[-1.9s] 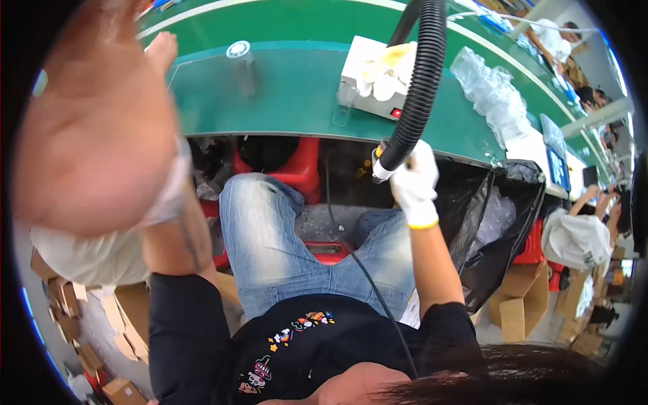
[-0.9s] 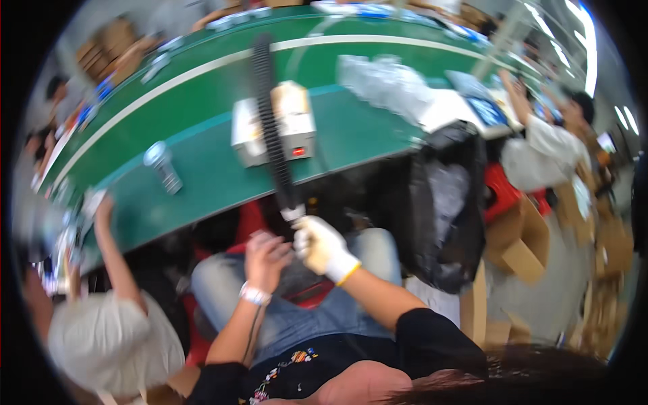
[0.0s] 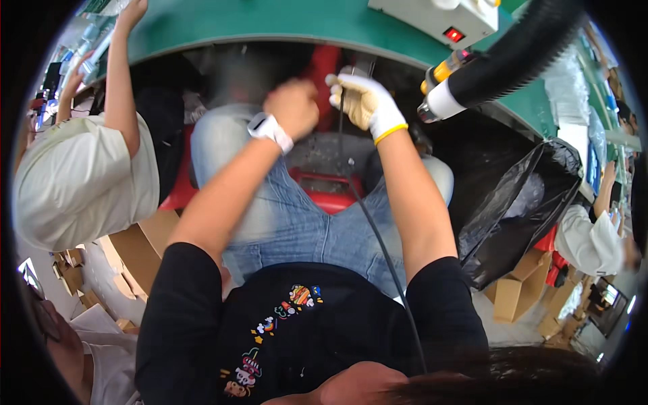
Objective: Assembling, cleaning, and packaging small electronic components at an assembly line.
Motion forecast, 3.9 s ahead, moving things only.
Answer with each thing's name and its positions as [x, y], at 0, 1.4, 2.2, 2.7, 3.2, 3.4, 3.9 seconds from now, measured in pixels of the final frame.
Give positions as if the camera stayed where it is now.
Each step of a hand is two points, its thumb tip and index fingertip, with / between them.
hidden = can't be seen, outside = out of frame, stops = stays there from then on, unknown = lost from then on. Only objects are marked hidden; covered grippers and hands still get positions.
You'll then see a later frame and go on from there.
clear plastic cover: [354, 81] [432, 171] [423, 174] [397, 204] [392, 189] [379, 193] [394, 205]
left hand: [312, 105]/[316, 90] [292, 77]/[283, 58] [307, 58]/[298, 47] [278, 32]/[269, 22] [272, 43]/[261, 30] [264, 51]/[252, 36] [266, 92]/[254, 61]
right hand: [343, 78]/[342, 75] [416, 189]/[420, 176] [408, 187]/[412, 173] [385, 225]/[384, 207] [376, 207]/[375, 187] [368, 218]/[367, 199] [380, 224]/[381, 208]

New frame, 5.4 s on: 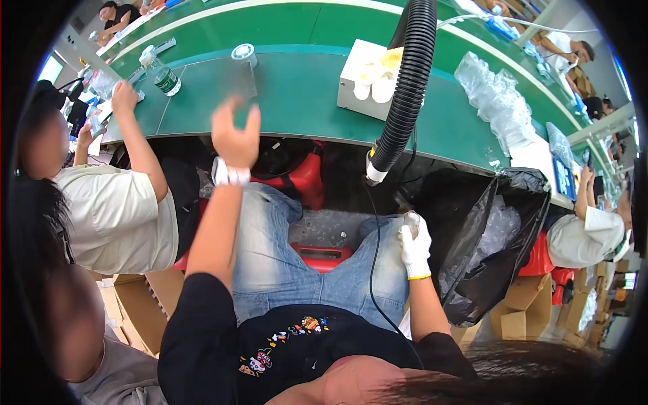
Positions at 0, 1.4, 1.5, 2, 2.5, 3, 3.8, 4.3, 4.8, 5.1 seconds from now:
light blue handheld fan: [244, 65] [341, 197] [334, 208] [342, 221] [349, 281] [267, 124] [349, 23] stops
clear plastic cover: [411, 224] [354, 215] [344, 220] [349, 250] [355, 281] hidden hidden hidden hidden hidden
clear plastic cover: hidden hidden hidden hidden hidden hidden hidden [350, 197] [363, 197] [358, 184]
small clear plastic bag: hidden hidden hidden hidden hidden hidden [518, 157] [345, 199] [510, 213] hidden
left hand: [261, 108]/[247, 100] [332, 199]/[327, 171] [310, 190]/[306, 163] [309, 202]/[320, 185] [343, 293]/[348, 285] [227, 145]/[225, 128] [309, 73]/[303, 55] [337, 187]/[351, 172] [345, 182]/[350, 175] [332, 173]/[345, 177]
right hand: [402, 227]/[410, 216] [343, 228]/[357, 195] [338, 228]/[352, 196] [353, 242]/[354, 208] [344, 292]/[344, 280] [420, 218]/[423, 204] [524, 167]/[528, 159] [335, 210]/[346, 184] [504, 227]/[493, 215] [393, 234]/[417, 216]

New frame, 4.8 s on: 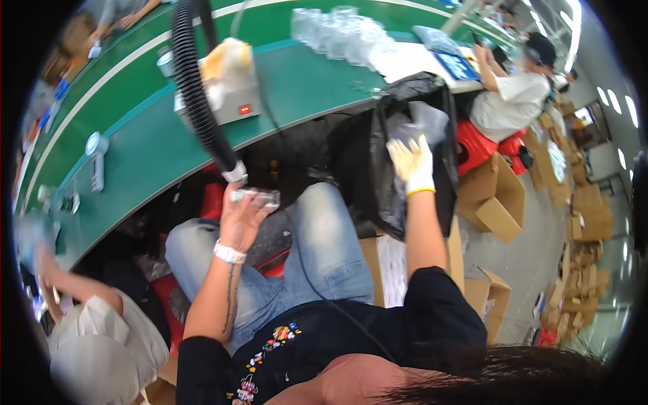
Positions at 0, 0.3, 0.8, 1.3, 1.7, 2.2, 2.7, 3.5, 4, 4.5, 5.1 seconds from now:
light blue handheld fan: [97, 157] [97, 157] [97, 157] [162, 182] [253, 197] [235, 210] [270, 270] [140, 90] [138, 79] stops
clear plastic cover: [256, 198] [241, 193] [252, 216] [256, 207] [264, 220] [274, 236] [286, 254] [144, 77] [139, 66] stops
clear plastic cover: hidden hidden hidden hidden hidden hidden hidden hidden [309, 152] [249, 209] [284, 218]
small clear plastic bag: hidden hidden hidden hidden hidden hidden hidden hidden [316, 148] [250, 211] [299, 232]
left hand: [242, 193]/[244, 184] [231, 192]/[244, 188] [124, 152]/[110, 150] [174, 176]/[166, 167] [247, 200]/[235, 182] [217, 200]/[213, 182] [286, 278]/[271, 259] [149, 99]/[129, 99] [171, 138]/[166, 134] [244, 208]/[246, 188] [290, 221]/[282, 197]
right hand: [419, 141]/[402, 137] [313, 210]/[324, 182] [269, 227]/[263, 203] [273, 232]/[270, 197] [269, 226]/[269, 194] [269, 200]/[258, 198] [301, 274]/[287, 260] [345, 43]/[351, 30] [321, 148]/[322, 125] [251, 230]/[252, 198] [307, 234]/[301, 222]

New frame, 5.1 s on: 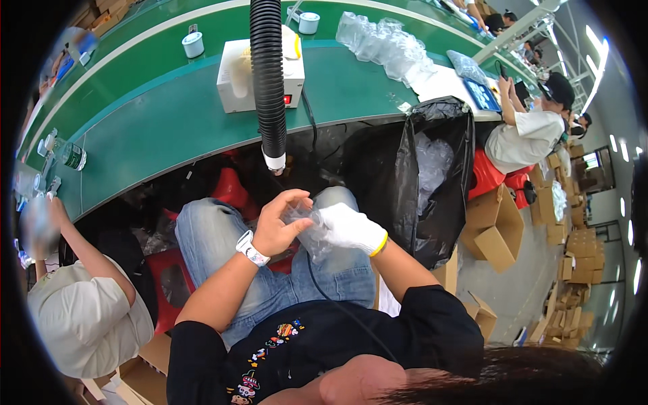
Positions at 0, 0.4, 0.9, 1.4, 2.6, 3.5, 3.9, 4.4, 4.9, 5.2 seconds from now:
light blue handheld fan: hidden hidden [94, 143] [94, 143] [266, 203] [250, 217] [287, 268] [167, 74] [191, 41] [191, 41]
clear plastic cover: [299, 215] [275, 200] [259, 193] [268, 180] hidden hidden [299, 260] [236, 145] [191, 26] [191, 26]
clear plastic cover: hidden hidden hidden hidden hidden hidden hidden hidden [346, 33] [296, 184]
small clear plastic bag: [312, 231] [428, 147] hidden hidden hidden hidden hidden hidden hidden hidden
small clear plastic bag: hidden hidden hidden hidden hidden hidden hidden [351, 25] [351, 33] [300, 184]
left hand: [306, 218]/[301, 193] [265, 186]/[267, 174] [240, 181]/[247, 180] [239, 190]/[231, 183] [259, 206]/[251, 179] [254, 211]/[248, 194] [297, 276]/[289, 261] [162, 95]/[149, 83] [176, 81]/[166, 71] [236, 178]/[249, 172]
right hand: [318, 234]/[314, 221] [408, 162]/[411, 161] [418, 160]/[441, 151] [274, 185]/[274, 175] [276, 223]/[275, 193] [285, 234]/[274, 201] [297, 272]/[293, 261] [349, 45]/[356, 35] [356, 45]/[359, 40] [309, 179]/[312, 163]

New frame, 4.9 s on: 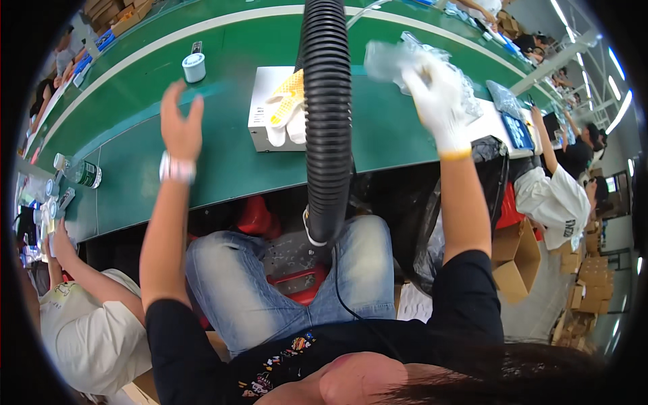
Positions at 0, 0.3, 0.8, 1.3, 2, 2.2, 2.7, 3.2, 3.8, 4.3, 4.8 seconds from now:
light blue handheld fan: hidden hidden hidden hidden hidden hidden hidden hidden [111, 166] [130, 141] [247, 224]
clear plastic cover: [385, 61] [336, 254] [308, 262] [315, 245] [300, 245] [294, 247] [332, 211] [339, 211] [339, 216] [324, 251] [320, 246]
small clear plastic bag: [391, 62] [328, 240] [293, 246] [463, 199] hidden hidden hidden hidden hidden hidden hidden
left hand: [185, 106]/[174, 94] [258, 227]/[271, 218] [285, 234]/[295, 218] [296, 223]/[296, 209] [252, 224]/[255, 222] [225, 219]/[224, 213] [254, 218]/[243, 190] [249, 219]/[232, 188] [251, 221]/[237, 190] [133, 149]/[119, 147] [256, 220]/[255, 206]
right hand: [396, 77]/[399, 70] [340, 236]/[342, 217] [296, 255]/[299, 235] [454, 206]/[460, 195] [293, 241]/[297, 222] [295, 250]/[298, 237] [311, 214]/[319, 209] [320, 215]/[328, 210] [329, 211]/[336, 203] [315, 248]/[322, 224] [305, 243]/[293, 231]

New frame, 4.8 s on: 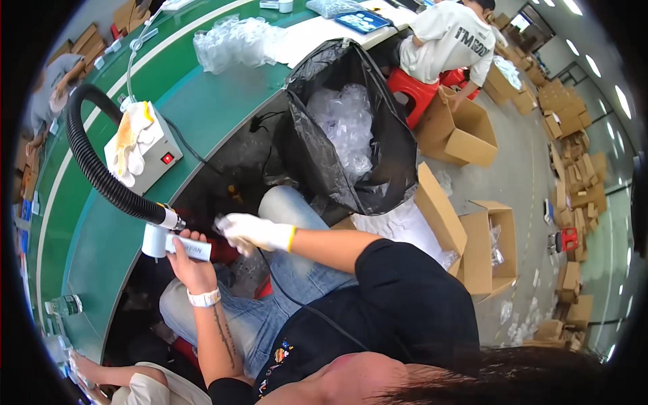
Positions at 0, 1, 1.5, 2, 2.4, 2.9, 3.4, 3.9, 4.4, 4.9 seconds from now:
light blue handheld fan: [172, 244] [209, 246] [204, 274] [207, 279] [85, 187] [68, 192] stops
clear plastic cover: [223, 225] [217, 249] [213, 265] [222, 268] [80, 173] [64, 180] stops
clear plastic cover: hidden hidden hidden hidden hidden [233, 150] [207, 235] [220, 221] [206, 220] [216, 237]
small clear plastic bag: hidden hidden hidden hidden [213, 45] [236, 145] [210, 236] [284, 209] [259, 216] [220, 216]
left hand: [177, 238]/[176, 229] [202, 243]/[180, 229] [217, 274]/[200, 256] [231, 292]/[212, 278] [95, 192]/[82, 190] [120, 208]/[111, 200] [179, 241]/[180, 218] [196, 224]/[199, 230] [191, 229]/[196, 240] [213, 248]/[206, 253]
right hand: [226, 232]/[218, 229] [227, 215]/[216, 226] [245, 274]/[224, 255] [253, 270]/[242, 259] [222, 45]/[225, 33] [244, 134]/[240, 122] [212, 250]/[202, 231] [282, 192]/[275, 185] [255, 233]/[253, 218] [221, 216]/[217, 217]

